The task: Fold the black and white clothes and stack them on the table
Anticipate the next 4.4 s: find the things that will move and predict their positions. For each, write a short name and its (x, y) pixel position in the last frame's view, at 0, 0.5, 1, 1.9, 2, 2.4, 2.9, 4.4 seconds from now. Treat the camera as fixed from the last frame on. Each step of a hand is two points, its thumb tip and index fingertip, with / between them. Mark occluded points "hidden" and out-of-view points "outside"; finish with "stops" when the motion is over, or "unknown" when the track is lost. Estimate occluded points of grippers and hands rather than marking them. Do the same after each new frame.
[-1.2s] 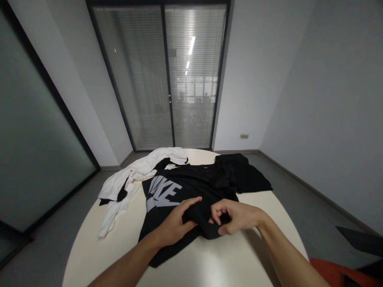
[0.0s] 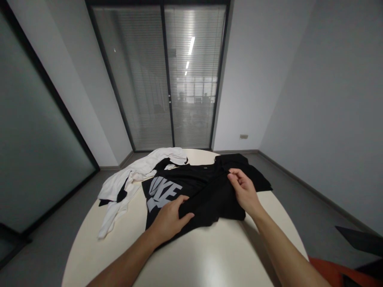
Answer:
black Nike T-shirt: (194, 199) (201, 194) (199, 196) (197, 192) (197, 192) (197, 188) (196, 190) (196, 222)
left hand: (191, 213)/(190, 201) (176, 228)/(185, 216) (178, 199)/(180, 201) (180, 199)/(181, 199) (180, 199)/(181, 199) (162, 183)/(163, 182) (146, 174)/(147, 174) (154, 193)/(154, 186)
right hand: (228, 174)/(227, 175) (255, 167)/(255, 170) (234, 175)/(233, 173) (195, 198)/(202, 205) (195, 199)/(201, 204) (202, 218)/(197, 203) (219, 196)/(223, 199) (221, 191)/(219, 179)

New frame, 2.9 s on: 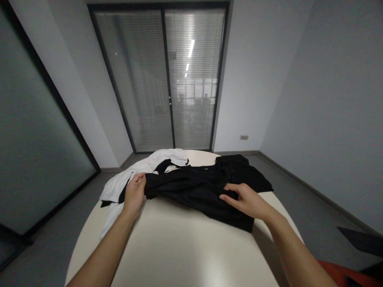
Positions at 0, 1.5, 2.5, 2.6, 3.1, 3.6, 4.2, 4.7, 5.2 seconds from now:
black Nike T-shirt: (197, 191) (198, 223) (200, 224) (200, 224) (201, 223) (200, 215) (199, 214) stops
left hand: (148, 175)/(148, 175) (156, 194)/(155, 188) (154, 186)/(152, 184) (154, 189)/(152, 188) (155, 189)/(160, 188) (165, 166)/(162, 157) (165, 188)/(163, 180) (167, 199)/(164, 187) (154, 194)/(155, 189)
right hand: (220, 197)/(224, 200) (222, 192)/(220, 180) (240, 178)/(244, 180) (248, 179)/(250, 175) (240, 178)/(240, 171) (242, 173)/(246, 163) (237, 183)/(246, 187) (236, 188)/(243, 193) (244, 180)/(247, 185)

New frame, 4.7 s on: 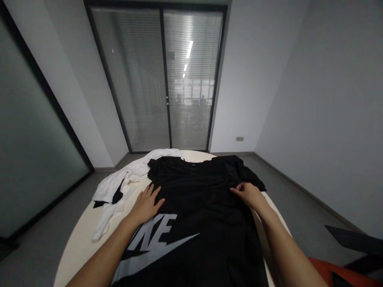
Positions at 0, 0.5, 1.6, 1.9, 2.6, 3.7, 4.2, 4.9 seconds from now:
black Nike T-shirt: (193, 214) (192, 212) (188, 198) (188, 197) (190, 199) (195, 213) (195, 220) (194, 222)
left hand: (162, 199)/(159, 187) (149, 194)/(150, 189) (137, 183)/(135, 180) (143, 185)/(143, 179) (171, 215)/(174, 208) (169, 230)/(174, 218) (171, 218)/(173, 215) (152, 195)/(150, 186)
right hand: (230, 188)/(237, 193) (238, 180)/(241, 185) (242, 194)/(241, 191) (228, 195)/(224, 193) (237, 190)/(235, 202) (229, 219)/(244, 223) (227, 261)/(239, 251) (204, 225)/(199, 196)

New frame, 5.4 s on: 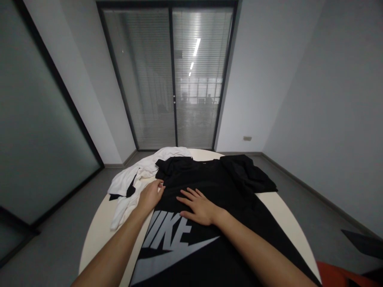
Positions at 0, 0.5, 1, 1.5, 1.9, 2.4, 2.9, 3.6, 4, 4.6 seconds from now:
left hand: (163, 187)/(163, 182) (165, 190)/(165, 182) (169, 189)/(168, 180) (159, 177)/(156, 172) (172, 186)/(169, 172) (182, 195)/(179, 184) (191, 187)/(187, 180) stops
right hand: (180, 217)/(176, 200) (184, 220)/(179, 200) (183, 230)/(177, 204) (182, 234)/(175, 208) (182, 232)/(175, 209) (202, 194)/(204, 183) (204, 192)/(207, 183) (254, 174)/(259, 174) (255, 173)/(270, 168) (235, 166)/(229, 160)

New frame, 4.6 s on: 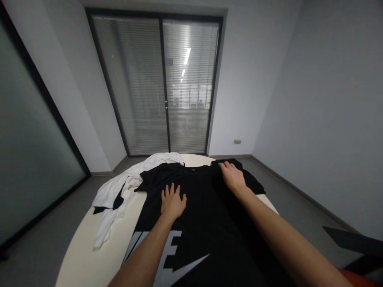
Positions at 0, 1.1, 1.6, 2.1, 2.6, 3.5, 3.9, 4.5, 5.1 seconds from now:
black Nike T-shirt: (199, 223) (199, 223) (200, 223) (199, 223) (189, 220) (187, 223) stops
left hand: (184, 195)/(179, 186) (184, 195)/(179, 186) (187, 196)/(181, 186) (189, 197)/(183, 186) (182, 192)/(179, 182) (213, 217)/(208, 200) (211, 217)/(207, 198) (211, 218)/(206, 197) (207, 212)/(204, 195)
right hand: (225, 170)/(219, 164) (230, 179)/(233, 181) (225, 181)/(231, 176) (227, 181)/(230, 176) (223, 181)/(227, 175) (222, 184)/(224, 176) (213, 180)/(213, 171) (226, 176)/(228, 175) (213, 176)/(217, 173)

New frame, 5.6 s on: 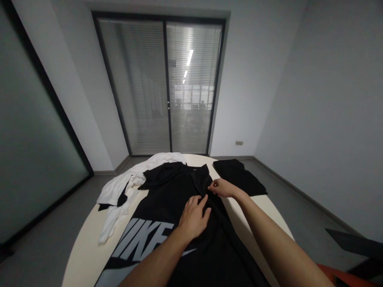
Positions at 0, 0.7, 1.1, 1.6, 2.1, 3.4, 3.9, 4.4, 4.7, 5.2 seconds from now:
black Nike T-shirt: (184, 222) (181, 221) (181, 221) (181, 217) (180, 215) (180, 216) (180, 219) (182, 213) (182, 210) (180, 216)
left hand: (209, 208)/(208, 196) (202, 208)/(198, 192) (200, 206)/(204, 192) (201, 205)/(204, 195) (200, 204)/(206, 196) (206, 209)/(205, 195) (201, 205)/(204, 196) (204, 198)/(204, 191) (210, 220)/(215, 221) outside
right hand: (208, 189)/(211, 192) (214, 239)/(216, 237) (208, 196)/(203, 192) (207, 173)/(203, 172) (199, 174)/(196, 171) (209, 169)/(206, 167) (206, 180)/(204, 179) (204, 186)/(202, 180) (204, 183)/(202, 177) (206, 192)/(206, 184)

